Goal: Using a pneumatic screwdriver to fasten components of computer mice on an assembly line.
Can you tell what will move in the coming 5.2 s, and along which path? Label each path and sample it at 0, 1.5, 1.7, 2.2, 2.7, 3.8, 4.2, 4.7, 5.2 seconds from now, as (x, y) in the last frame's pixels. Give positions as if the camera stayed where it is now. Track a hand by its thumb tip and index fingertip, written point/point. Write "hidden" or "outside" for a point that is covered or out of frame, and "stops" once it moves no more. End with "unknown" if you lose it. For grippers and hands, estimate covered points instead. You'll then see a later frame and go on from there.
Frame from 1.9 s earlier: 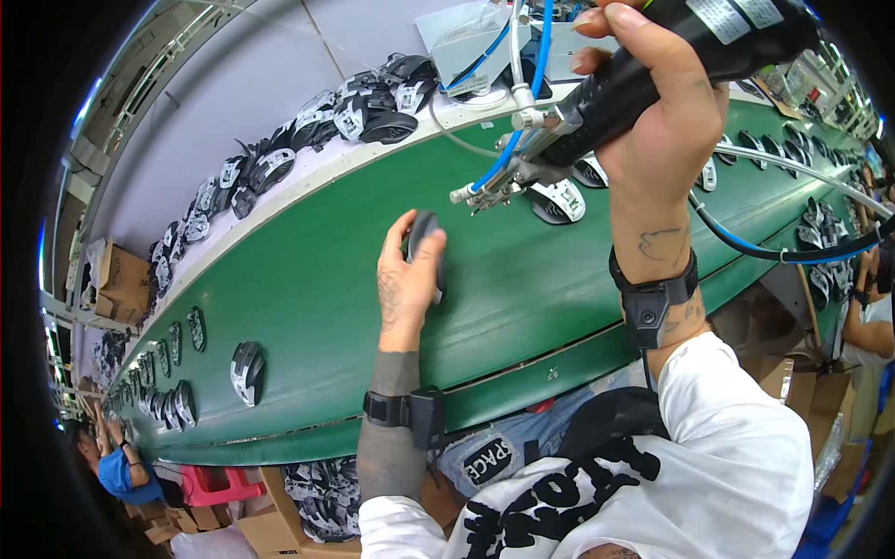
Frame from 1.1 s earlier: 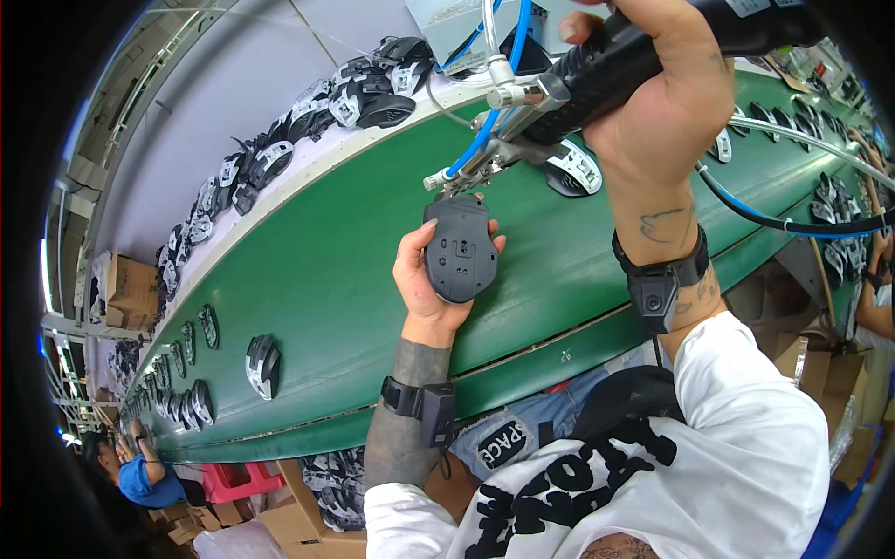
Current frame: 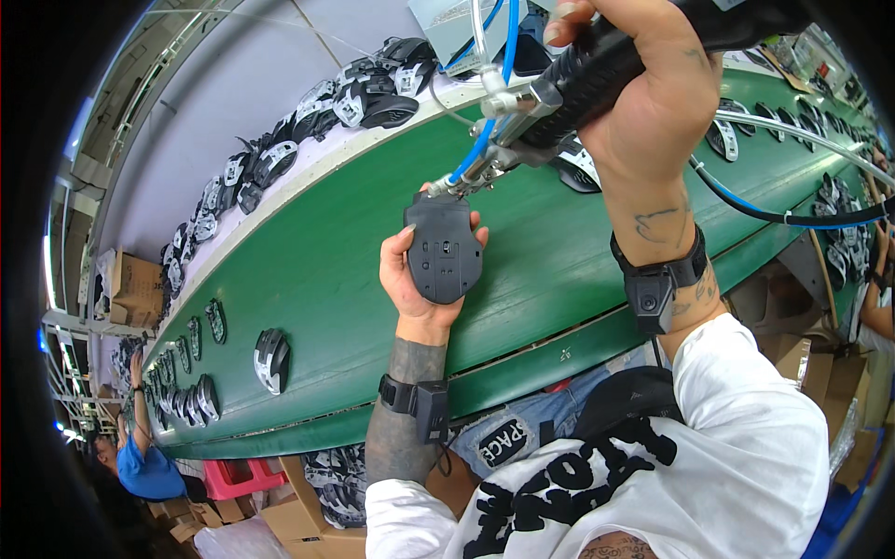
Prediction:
black pneumatic screwdriver: (594, 73) (567, 112) (564, 116) (548, 126) (630, 103) (624, 96) (601, 95) (602, 105) (631, 88)
black and white computer mouse: (443, 249) (407, 237) (408, 236) (405, 238) (412, 233) (473, 204) stops
left hand: (402, 229)/(437, 193) (375, 225)/(399, 196) (362, 220)/(393, 196) (360, 227)/(383, 199) (368, 216)/(400, 192) (408, 209)/(405, 187) (407, 225)/(422, 232) (405, 233)/(428, 262) (485, 273)/(477, 280)
right hand: outside (589, 1)/outside (582, 11)/outside (551, 20)/outside unknown

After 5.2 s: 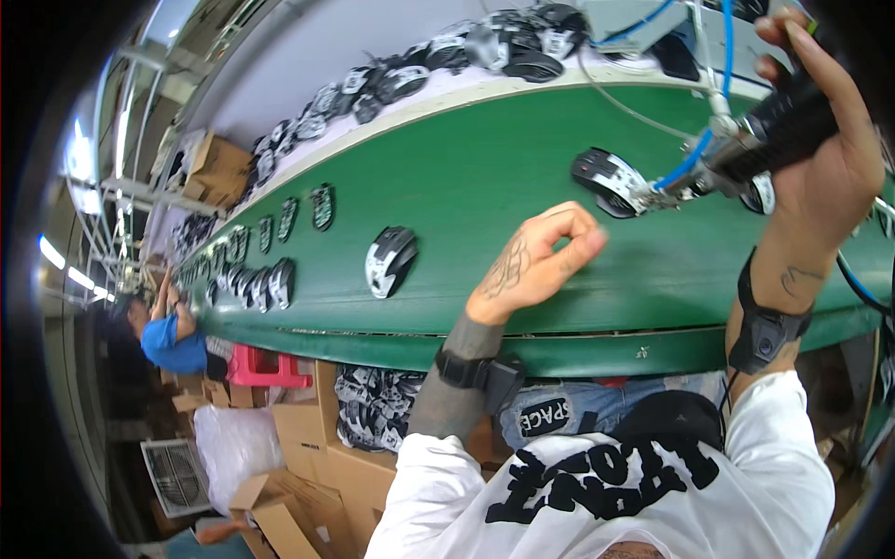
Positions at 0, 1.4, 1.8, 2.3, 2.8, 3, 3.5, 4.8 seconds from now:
black pneumatic screwdriver: (786, 129) (770, 104) (778, 105) (781, 119) (777, 118) (785, 122) (775, 116) (760, 128)
black and white computer mouse: (390, 261) (325, 211) (362, 209) (605, 198) (622, 211) (627, 215) (606, 204) (563, 189)
left hand: (599, 248)/(586, 252) (340, 199)/(310, 197) (376, 199)/(345, 186) (549, 169)/(568, 149) (570, 187)/(594, 162) (570, 188)/(611, 178) (548, 178)/(569, 151) (515, 171)/(531, 144)

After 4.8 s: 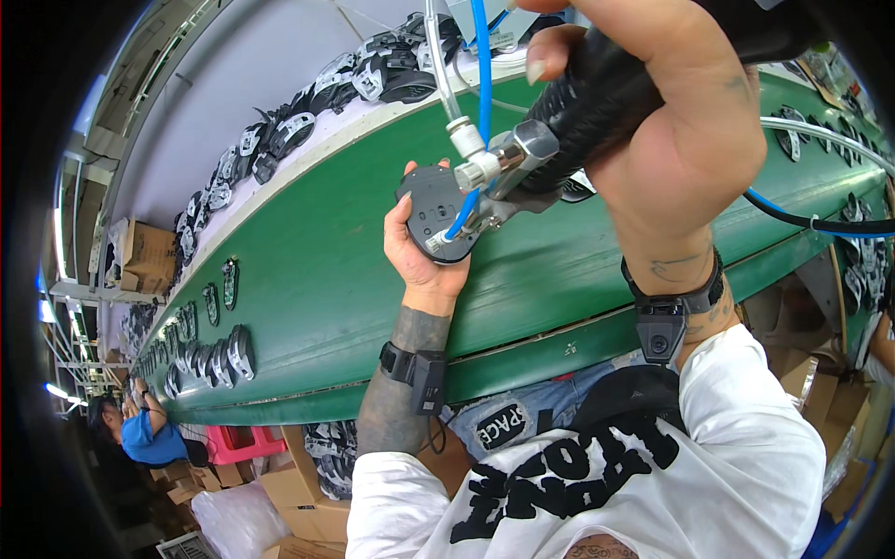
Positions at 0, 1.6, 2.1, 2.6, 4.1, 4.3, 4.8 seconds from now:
black pneumatic screwdriver: (601, 98) hidden hidden (646, 107) (655, 72) (651, 61) (648, 44)
black and white computer mouse: (439, 214) (452, 214) (456, 213) (430, 213) (490, 204) stops
black and white computer mouse: (242, 352) (242, 352) (242, 352) (242, 352) (257, 328) (241, 268) (265, 270)
left hand: (403, 200)/(417, 167) (423, 200)/(439, 169) (425, 198)/(440, 167) (395, 197)/(404, 175) (270, 315)/(240, 312) (254, 262)/(228, 255) (280, 256)/(257, 248)

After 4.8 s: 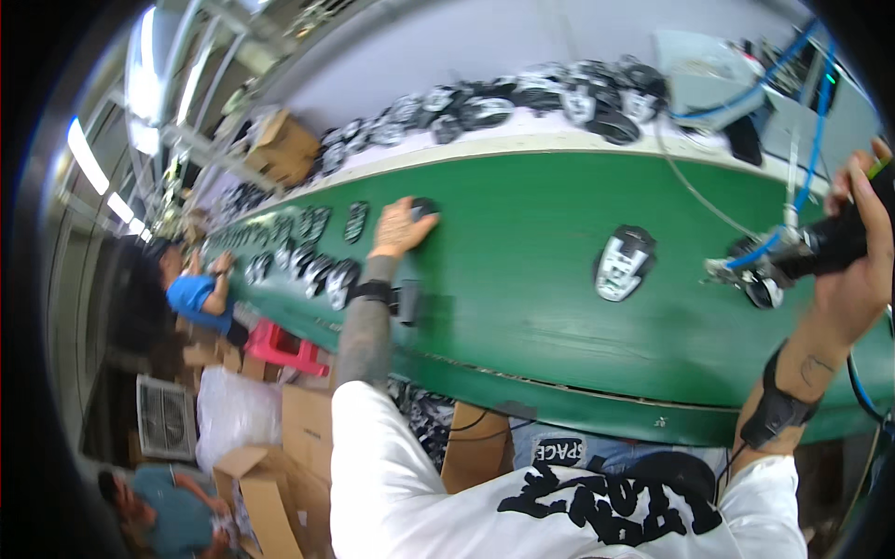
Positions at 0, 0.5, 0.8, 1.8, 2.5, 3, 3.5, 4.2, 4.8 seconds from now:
black pneumatic screwdriver: (839, 238) (852, 256) (859, 267) (857, 277) (856, 280) (849, 285) (839, 265) (840, 266) (811, 293)
black and white computer mouse: (420, 218) (610, 253) (662, 274) (645, 276) (679, 303) (684, 316) (667, 291) (649, 280) (631, 262)
left hand: (437, 213)/(415, 193) (604, 218)/(616, 200) (619, 243)/(639, 219) (587, 221)/(627, 216) (633, 273)/(661, 244) (644, 279)/(670, 257) (613, 238)/(640, 224) (605, 232)/(621, 214) (579, 221)/(603, 204)

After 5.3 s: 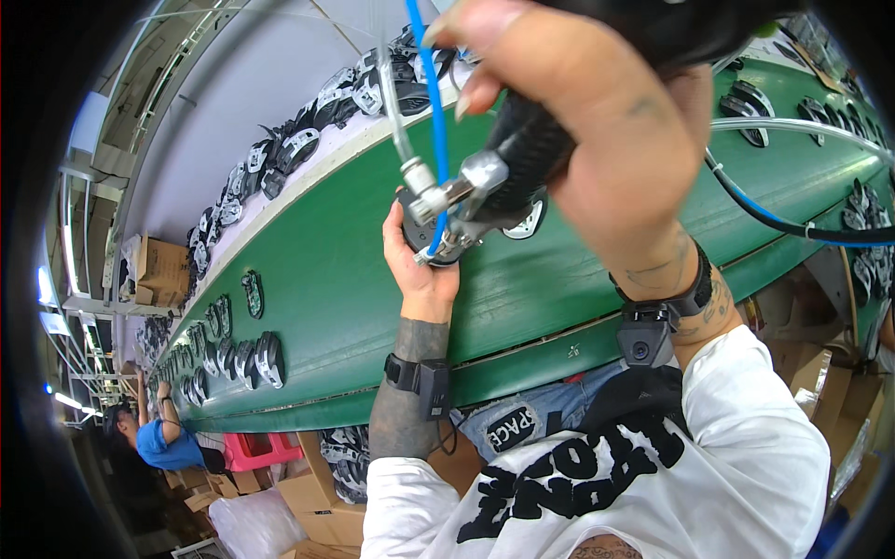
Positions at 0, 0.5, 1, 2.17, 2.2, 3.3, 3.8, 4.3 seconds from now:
black pneumatic screwdriver: (538, 133) (545, 157) outside outside outside (412, 4) outside (410, 2)
black and white computer mouse: (427, 224) (444, 234) hidden hidden hidden hidden hidden hidden
left hand: (391, 209)/(407, 188) (405, 219)/(426, 189) (422, 231)/(410, 220) (464, 229)/(451, 213) (458, 227)/(446, 212) (448, 230)/(442, 217) stops
right hand: outside (427, 112)/outside (419, 68)/outside (417, 66)/outside (416, 68)/outside (394, 92)/outside (391, 88)/outside (386, 97)/(433, 5)

